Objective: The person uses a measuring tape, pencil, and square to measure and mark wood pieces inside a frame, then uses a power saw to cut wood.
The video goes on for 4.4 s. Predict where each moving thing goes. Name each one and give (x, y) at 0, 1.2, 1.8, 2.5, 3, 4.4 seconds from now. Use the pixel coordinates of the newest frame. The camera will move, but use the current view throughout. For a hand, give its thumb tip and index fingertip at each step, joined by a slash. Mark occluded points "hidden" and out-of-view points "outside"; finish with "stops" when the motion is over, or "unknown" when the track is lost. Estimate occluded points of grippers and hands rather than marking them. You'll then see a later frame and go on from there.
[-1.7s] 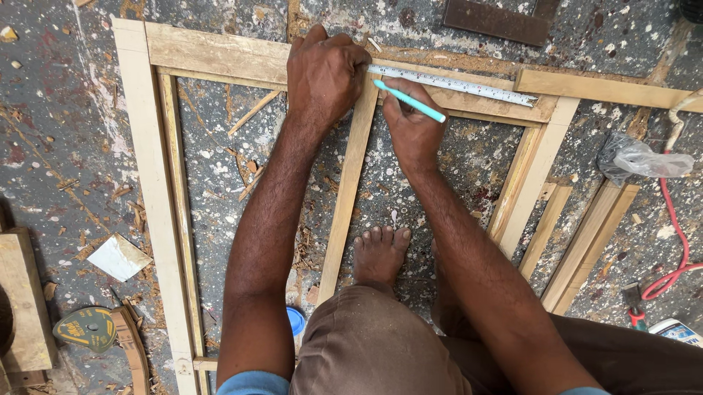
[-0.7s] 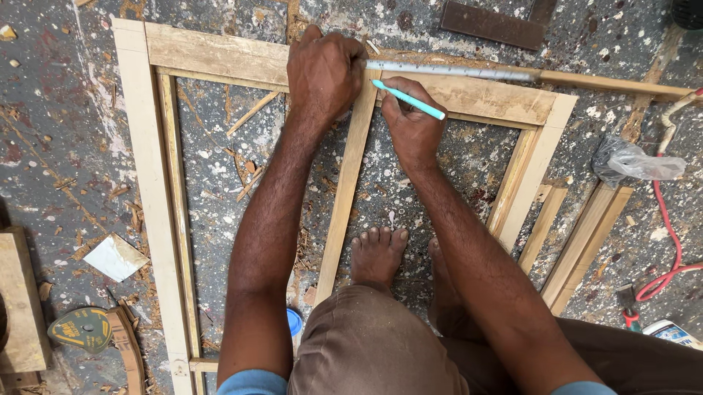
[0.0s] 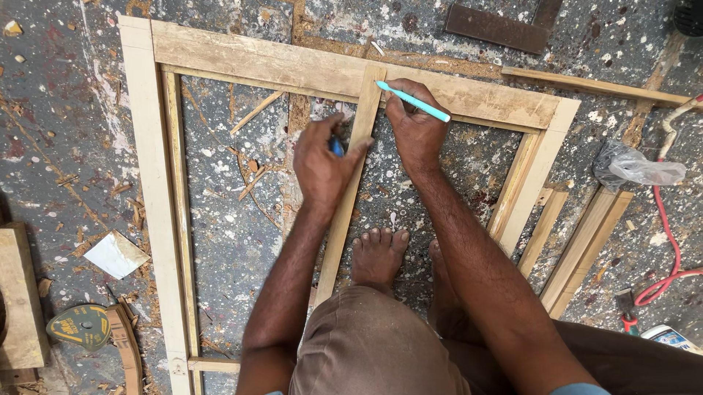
blue tape measure: (336, 147) hidden hidden hidden hidden (315, 40)
turquoise pencil: (414, 102) (410, 107) (417, 98) (412, 105) (420, 76) (469, 79)
flat wooden strip: (348, 187) (348, 190) (348, 190) (348, 190) (348, 182) (344, 173)
left hand: (367, 140)/(341, 117) (374, 149)/(346, 125) (374, 149)/(348, 125) (374, 148)/(347, 124) (373, 148)/(347, 125) (328, 44)/(323, 36)
right hand: (392, 98)/(392, 84) (392, 89)/(391, 76) (394, 87)/(394, 75) (393, 86)/(393, 75) (398, 82)/(399, 71) (442, 75)/(445, 72)

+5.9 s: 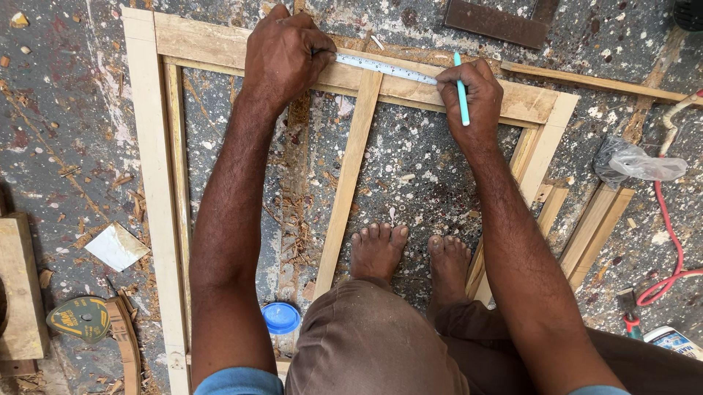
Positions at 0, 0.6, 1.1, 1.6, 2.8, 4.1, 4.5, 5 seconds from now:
blue tape measure: (322, 54) (321, 54) (256, 136) (270, 172) stops
turquoise pencil: (461, 89) (460, 89) (481, 99) (437, 108) (450, 134) (446, 145) (450, 135) (447, 144)
flat wooden strip: (348, 178) (348, 178) (348, 178) (353, 193) (366, 196) stops
left hand: (333, 55)/(329, 46) (333, 55)/(328, 47) (280, 117)/(264, 107) (379, 152)/(359, 139) (385, 173)/(371, 161) stops
right hand: (443, 80)/(442, 79) (443, 81)/(440, 80) (464, 82)/(454, 74) (413, 101)/(412, 92) (417, 122)/(422, 109) stops

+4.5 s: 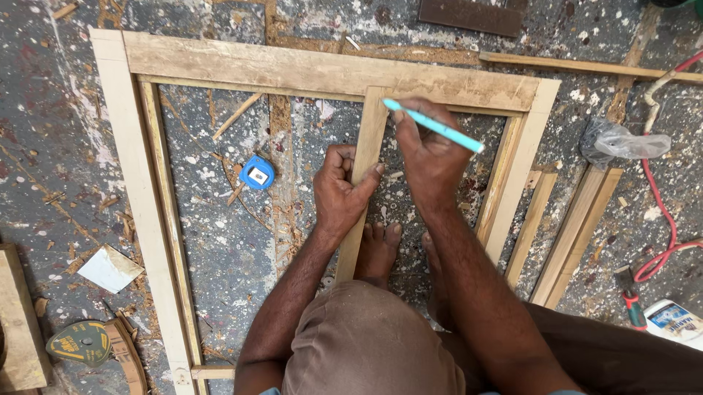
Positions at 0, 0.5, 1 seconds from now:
turquoise pencil: (434, 125) (432, 134) (423, 86)
flat wooden strip: (361, 190) (361, 193) (352, 170)
left hand: (377, 166)/(362, 156) (375, 164)/(360, 154) (367, 143)/(352, 130)
right hand: (400, 116)/(401, 102) (399, 111)/(400, 99) (394, 84)/(398, 66)

